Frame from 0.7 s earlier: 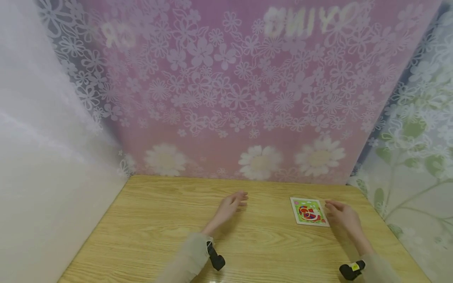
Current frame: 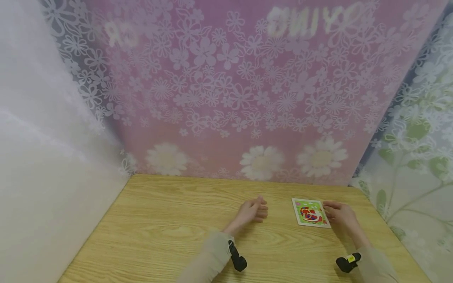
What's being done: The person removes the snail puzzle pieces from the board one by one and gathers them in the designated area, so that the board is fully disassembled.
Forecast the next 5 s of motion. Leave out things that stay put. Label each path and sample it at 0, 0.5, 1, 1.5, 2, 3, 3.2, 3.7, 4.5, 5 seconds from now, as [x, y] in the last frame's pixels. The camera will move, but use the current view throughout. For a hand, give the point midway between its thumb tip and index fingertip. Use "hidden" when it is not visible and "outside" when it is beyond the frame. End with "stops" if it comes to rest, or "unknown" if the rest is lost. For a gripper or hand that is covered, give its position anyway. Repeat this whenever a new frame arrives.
snail puzzle board: [311, 213] [310, 213] [307, 213] [303, 215] [299, 216] [293, 217] [291, 217] [288, 219] [282, 221] [279, 221]
green puzzle piece with pink spot: [299, 204] [298, 204] [295, 205] [291, 206] [287, 208] [281, 208] [280, 208] [277, 209] [271, 210] [269, 211]
left hand: [269, 199] [277, 203] [285, 209] [286, 209] [286, 209] [279, 209] [277, 209] [274, 210] [268, 211] [265, 212]
right hand: [329, 204] [326, 204] [323, 204] [319, 205] [316, 207] [310, 210] [309, 211] [306, 212] [300, 215] [297, 216]

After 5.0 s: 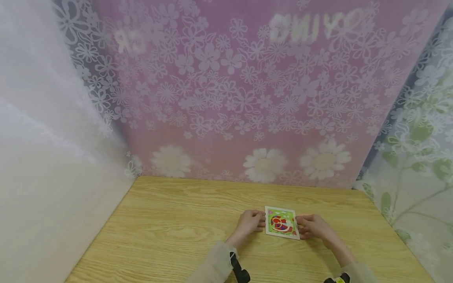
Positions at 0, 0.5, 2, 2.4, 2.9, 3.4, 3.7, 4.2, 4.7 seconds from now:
snail puzzle board: [282, 222] [278, 223] [267, 225] [264, 226] [260, 226] [257, 226] [254, 227] [252, 228] [253, 230]
green puzzle piece with pink spot: [272, 212] [268, 213] [257, 215] [254, 216] [251, 216] [247, 216] [245, 217] [242, 218] [242, 220]
left hand: [268, 213] [265, 213] [253, 216] [250, 216] [247, 216] [243, 217] [241, 217] [240, 220] [240, 222]
right hand: [300, 217] [297, 218] [287, 221] [284, 222] [280, 222] [277, 222] [274, 222] [272, 223] [272, 226]

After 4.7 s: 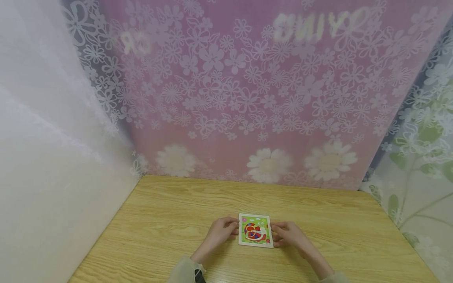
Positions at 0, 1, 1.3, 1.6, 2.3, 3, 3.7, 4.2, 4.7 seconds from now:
left hand: [243, 222] [239, 217] [238, 213] [238, 210] [240, 210] [247, 212] [248, 213] [250, 215] [253, 213]
right hand: [276, 226] [278, 221] [273, 219] [262, 226] [256, 237] stops

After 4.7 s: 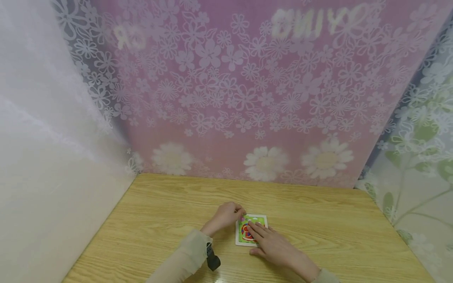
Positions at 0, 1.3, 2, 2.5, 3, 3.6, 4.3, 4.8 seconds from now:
green puzzle piece with pink spot: [243, 219] [243, 218] [232, 215] [219, 212] [211, 212] [199, 208] [184, 204] [181, 205]
left hand: [250, 212] [247, 216] [235, 209] [224, 206] [214, 205] [203, 202] [188, 198] [185, 201]

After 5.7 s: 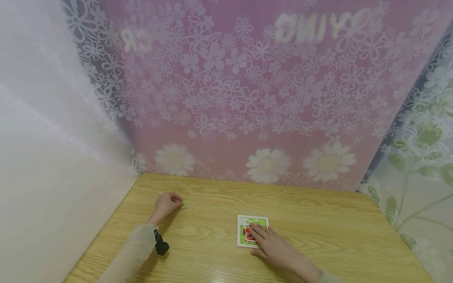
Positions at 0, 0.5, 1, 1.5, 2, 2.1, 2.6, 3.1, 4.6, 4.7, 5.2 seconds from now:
left hand: [187, 202] [191, 198] [207, 203] [226, 209] [238, 212] [240, 211] [247, 212] [250, 214] [254, 215] stops
right hand: [255, 238] [255, 238] [255, 238] [254, 237] [254, 238] [254, 238] [262, 238] [264, 241] stops

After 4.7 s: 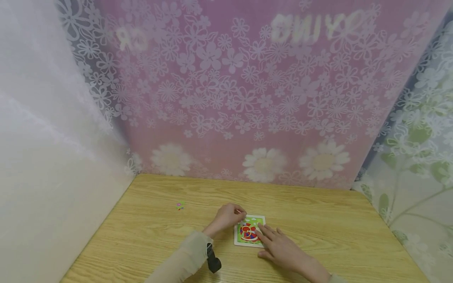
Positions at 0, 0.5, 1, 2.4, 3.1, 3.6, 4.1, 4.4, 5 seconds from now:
green puzzle piece with white clouds: [250, 221] [251, 220] [251, 220] [249, 218] [238, 214] [232, 215] [220, 211] [210, 206] [200, 202]
left hand: [251, 214] [252, 215] [253, 215] [251, 214] [240, 209] [233, 211] [223, 207] [212, 203] [202, 199]

